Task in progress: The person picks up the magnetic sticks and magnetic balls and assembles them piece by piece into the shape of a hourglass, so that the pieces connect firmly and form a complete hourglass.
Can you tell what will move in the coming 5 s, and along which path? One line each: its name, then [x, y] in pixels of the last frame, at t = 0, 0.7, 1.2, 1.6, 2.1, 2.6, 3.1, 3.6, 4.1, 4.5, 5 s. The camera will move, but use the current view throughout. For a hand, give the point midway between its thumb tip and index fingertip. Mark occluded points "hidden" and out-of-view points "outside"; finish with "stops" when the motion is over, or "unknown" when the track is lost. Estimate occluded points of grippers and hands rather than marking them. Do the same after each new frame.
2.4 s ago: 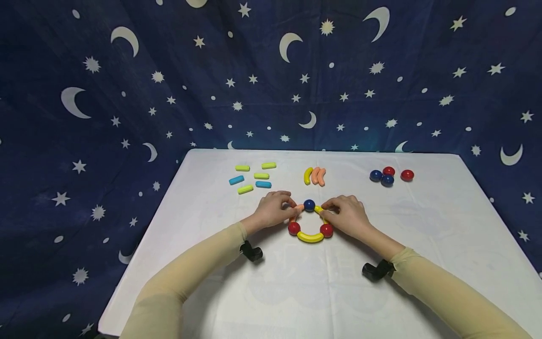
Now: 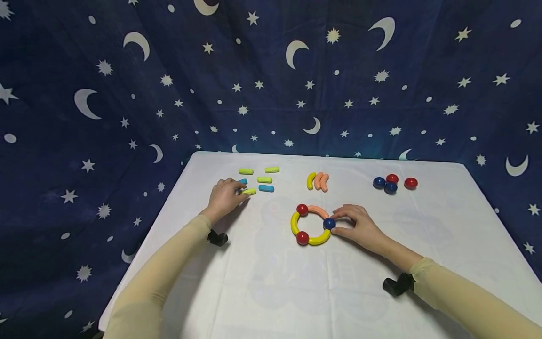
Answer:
short lime green magnetic stick: [248, 192] [251, 193] [280, 197] [299, 199] [302, 200] [302, 201] [309, 196] [325, 201] [330, 210] stops
left hand: [249, 192] [252, 194] [282, 200] [302, 202] [305, 204] [299, 231] [298, 229] [296, 212] [299, 205] [295, 202] [245, 181]
right hand: [334, 225] [334, 225] [334, 225] [334, 225] [334, 225] [333, 224] [334, 227] [324, 239] [341, 220] [334, 219] [334, 219]

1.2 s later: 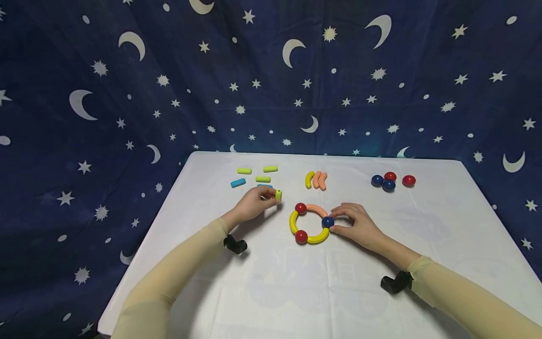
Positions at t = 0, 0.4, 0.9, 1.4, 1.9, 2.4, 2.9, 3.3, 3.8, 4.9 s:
short lime green magnetic stick: [279, 196] [298, 198] [301, 199] [301, 200] [307, 195] [324, 200] [329, 209] stops
short blue magnetic stick: [238, 183] [238, 183] [238, 183] [238, 183] [238, 183] [238, 183] [238, 183] [238, 183] [239, 182] [254, 180]
left hand: [280, 199] [300, 201] [303, 203] [297, 230] [296, 228] [294, 211] [298, 204] [294, 201] [243, 180] [255, 182]
right hand: [332, 224] [333, 224] [332, 223] [332, 223] [333, 226] [322, 237] [339, 219] [333, 218] stops

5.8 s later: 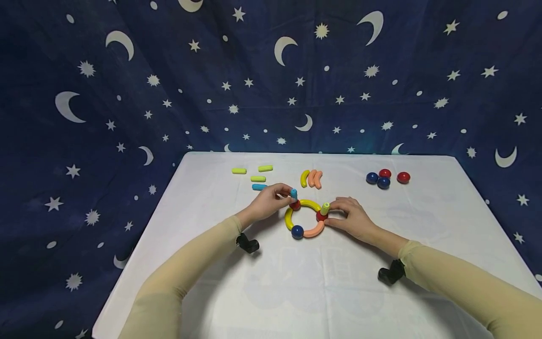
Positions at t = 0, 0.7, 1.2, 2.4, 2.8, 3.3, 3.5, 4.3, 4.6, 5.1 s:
short lime green magnetic stick: [325, 208] [325, 208] [323, 214] [299, 228] stops
short blue magnetic stick: [294, 194] [294, 195] [306, 189] [326, 209] stops
short blue magnetic stick: [260, 187] [260, 187] [260, 187] [260, 187] [260, 187] [260, 187] [261, 187] [291, 195] [295, 196] [296, 197]
left hand: [296, 197] [294, 231] [291, 220] [298, 205] [284, 197] [261, 186] [261, 187] [294, 198] [298, 200] [298, 204]

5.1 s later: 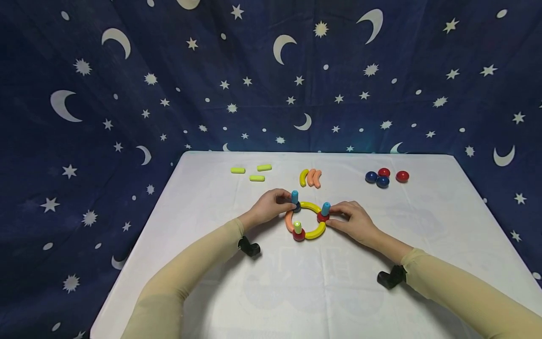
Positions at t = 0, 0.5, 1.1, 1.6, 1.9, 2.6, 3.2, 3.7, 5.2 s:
red magnetic ball: [402, 176] [402, 176] [402, 176] [402, 176] [402, 176] [402, 176] [402, 177] [405, 161] [295, 189]
right hand: [329, 217] [329, 217] [329, 217] [331, 214] [360, 192] [412, 173] [409, 174] [411, 159] [298, 187]

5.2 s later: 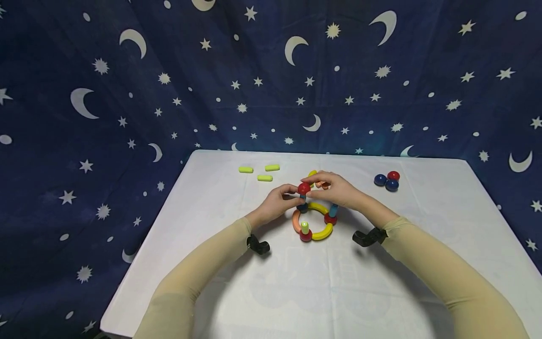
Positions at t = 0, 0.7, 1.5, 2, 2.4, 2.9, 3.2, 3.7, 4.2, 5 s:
short lime green magnetic stick: [305, 228] [305, 228] [305, 228] [305, 228] [312, 228] [335, 214] [337, 214] [337, 213] [327, 208] [326, 211]
short blue magnetic stick: [334, 211] [334, 210] [325, 207] [325, 211] [323, 206] hidden hidden hidden hidden [312, 200]
short blue magnetic stick: [303, 199] [302, 198] [307, 203] [307, 204] [304, 204] [305, 213] [307, 214] stops
red magnetic ball: [304, 189] [303, 189] [314, 198] [317, 200] [315, 198] [309, 199] [311, 200] [312, 200] [315, 201] [318, 202]
left hand: [306, 198] [306, 199] [312, 203] [312, 206] [303, 207] [300, 224] [302, 219] [312, 202] [317, 204] [318, 206]
right hand: [307, 187] [339, 207] [328, 210] [329, 214] [331, 209] [319, 200] [331, 195] [339, 214] [329, 213] [327, 212]

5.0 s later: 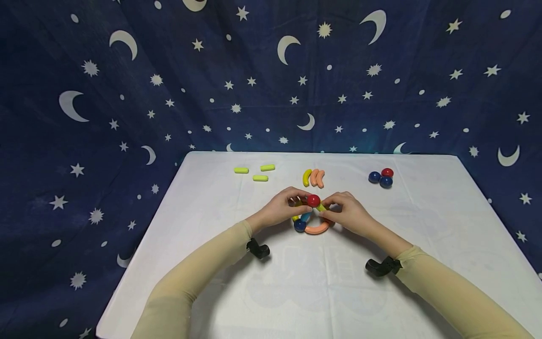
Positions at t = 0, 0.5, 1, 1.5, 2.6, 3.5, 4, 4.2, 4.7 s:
short lime green magnetic stick: [260, 178] [260, 178] [260, 178] [260, 178] [263, 179] [299, 185] [307, 188] [310, 188] [311, 190]
left hand: [314, 204] [314, 204] [313, 204] [270, 181] [264, 181] [301, 189] [310, 192] [312, 193] [314, 195]
right hand: [322, 211] [322, 211] [323, 212] [336, 219] stops

